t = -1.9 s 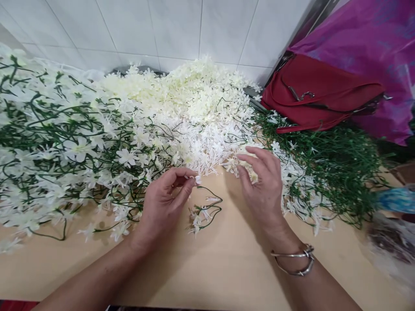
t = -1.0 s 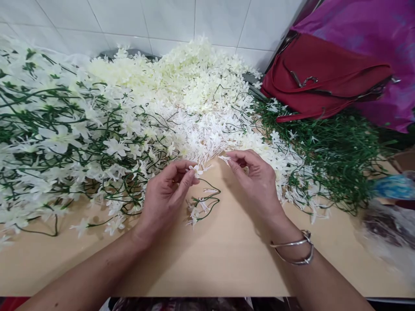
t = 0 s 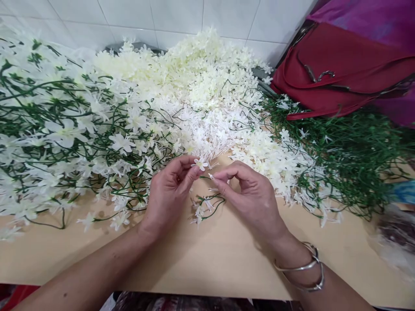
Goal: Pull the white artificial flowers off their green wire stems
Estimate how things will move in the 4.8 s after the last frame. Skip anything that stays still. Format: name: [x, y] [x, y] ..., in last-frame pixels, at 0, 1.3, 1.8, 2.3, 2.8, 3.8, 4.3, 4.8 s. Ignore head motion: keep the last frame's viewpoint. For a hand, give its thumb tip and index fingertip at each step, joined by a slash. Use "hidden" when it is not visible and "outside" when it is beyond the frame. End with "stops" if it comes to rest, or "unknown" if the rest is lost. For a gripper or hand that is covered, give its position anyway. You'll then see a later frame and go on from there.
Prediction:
small white flower: [202, 163] [234, 163] [240, 157] [238, 156] [234, 163] [232, 170] [226, 173] [220, 173]
left hand: [200, 167]/[198, 162] [202, 172]/[206, 163] [195, 181]/[203, 185] [200, 156]/[205, 157] [205, 166]/[215, 155] [214, 171]/[221, 161] [214, 175]/[223, 168] [211, 174]/[219, 171]
right hand: [214, 178]/[215, 180] [233, 162]/[238, 165] [244, 156]/[250, 159] [240, 157]/[242, 157] [232, 161]/[234, 159] [230, 167]/[229, 172] [227, 172]/[227, 177] [217, 172]/[222, 176]

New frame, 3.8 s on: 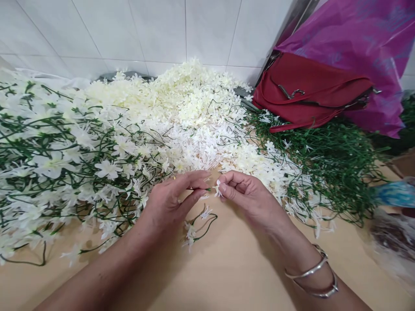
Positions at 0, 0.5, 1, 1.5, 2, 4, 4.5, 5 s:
green wire stem with white flowers: hidden hidden hidden [192, 192] [190, 192] [135, 242] hidden hidden
small white flower: [219, 187] [213, 191] [208, 191] [216, 189] [209, 190] hidden hidden hidden
left hand: [202, 189]/[208, 179] [203, 193]/[211, 186] [200, 192]/[207, 189] [207, 190]/[209, 188] [207, 194]/[208, 196] [118, 152]/[123, 113] [202, 213]/[204, 215] [194, 185]/[195, 189]
right hand: [216, 185]/[217, 189] [213, 191]/[216, 194] [205, 191]/[211, 193] [212, 188]/[215, 191] [207, 189]/[212, 193] [217, 182]/[219, 182] [224, 179]/[222, 181] [219, 180]/[216, 185]

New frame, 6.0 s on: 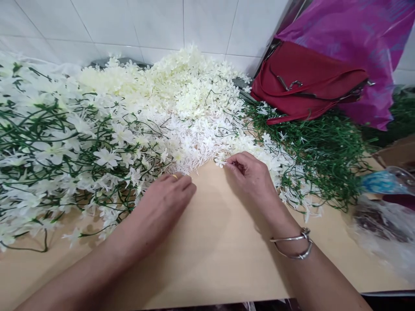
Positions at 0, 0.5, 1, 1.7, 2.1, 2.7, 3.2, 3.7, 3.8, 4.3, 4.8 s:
green wire stem with white flowers: hidden hidden hidden hidden hidden hidden hidden [181, 220] [184, 214] [187, 209] [188, 209]
small white flower: [220, 160] [219, 162] [210, 178] [201, 176] [202, 180] [206, 179] [209, 178] [210, 175] [209, 173] stops
left hand: [185, 197]/[188, 205] [199, 194]/[202, 197] [205, 178]/[210, 173] [202, 176]/[200, 169] [204, 178]/[198, 176] [204, 178]/[201, 182] [207, 177]/[203, 182] [209, 176]/[205, 181] [212, 175]/[205, 182] stops
right hand: [232, 165]/[227, 169] [226, 165]/[220, 162] [211, 177]/[207, 182] [212, 174]/[210, 167] [205, 181]/[205, 181] [208, 178]/[209, 179] [209, 179]/[206, 174] [213, 176]/[213, 173] [216, 175]/[212, 177] [210, 179]/[210, 178] [207, 180]/[208, 178]

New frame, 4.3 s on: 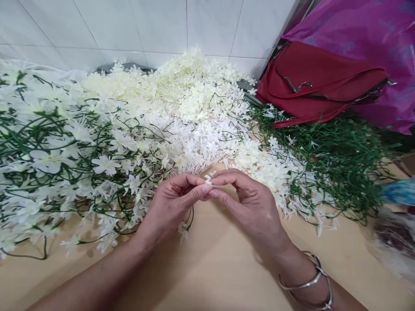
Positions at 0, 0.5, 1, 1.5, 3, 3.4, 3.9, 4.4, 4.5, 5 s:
green wire stem with white flowers: [187, 223] [187, 223] [185, 215] [183, 214] [186, 211] [185, 213] [185, 217] hidden hidden hidden
small white flower: [209, 181] [209, 180] [194, 177] [185, 169] [204, 157] [211, 164] [211, 164] [208, 171] [212, 168] [216, 167]
left hand: [214, 184]/[209, 192] [214, 181]/[208, 191] [195, 170]/[185, 180] [183, 164]/[186, 162] [205, 158]/[202, 151] [216, 160]/[211, 159] [209, 168]/[212, 161] [207, 176]/[215, 167] [207, 176]/[213, 169] [206, 175]/[211, 165]
right hand: [212, 188]/[212, 187] [209, 190]/[211, 187] [250, 161]/[248, 152] [214, 183]/[208, 184] [219, 163]/[217, 165] [217, 165]/[218, 165] [211, 167]/[216, 156] [213, 167]/[209, 165] [215, 167]/[210, 166] [219, 163]/[220, 164]

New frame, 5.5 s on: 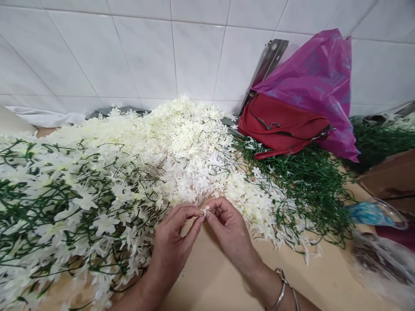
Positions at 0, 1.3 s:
left hand: [198, 217]/[205, 217] [197, 232]/[212, 231]
right hand: [205, 210]/[207, 213] [214, 197]/[209, 197]

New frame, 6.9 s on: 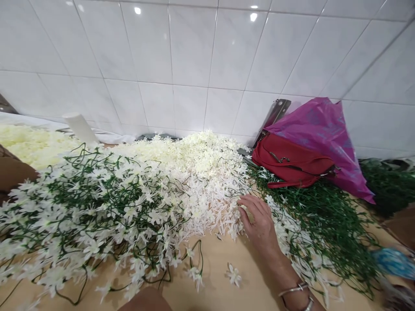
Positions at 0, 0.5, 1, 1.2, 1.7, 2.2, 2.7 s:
small white flower: hidden hidden hidden hidden [216, 173] [236, 218] [223, 234]
right hand: [242, 206]/[238, 202] [241, 207]/[236, 204] [242, 206]/[237, 205] [233, 198]/[229, 198] [218, 175]/[215, 179] [241, 221]/[243, 224] [226, 239]/[226, 234]

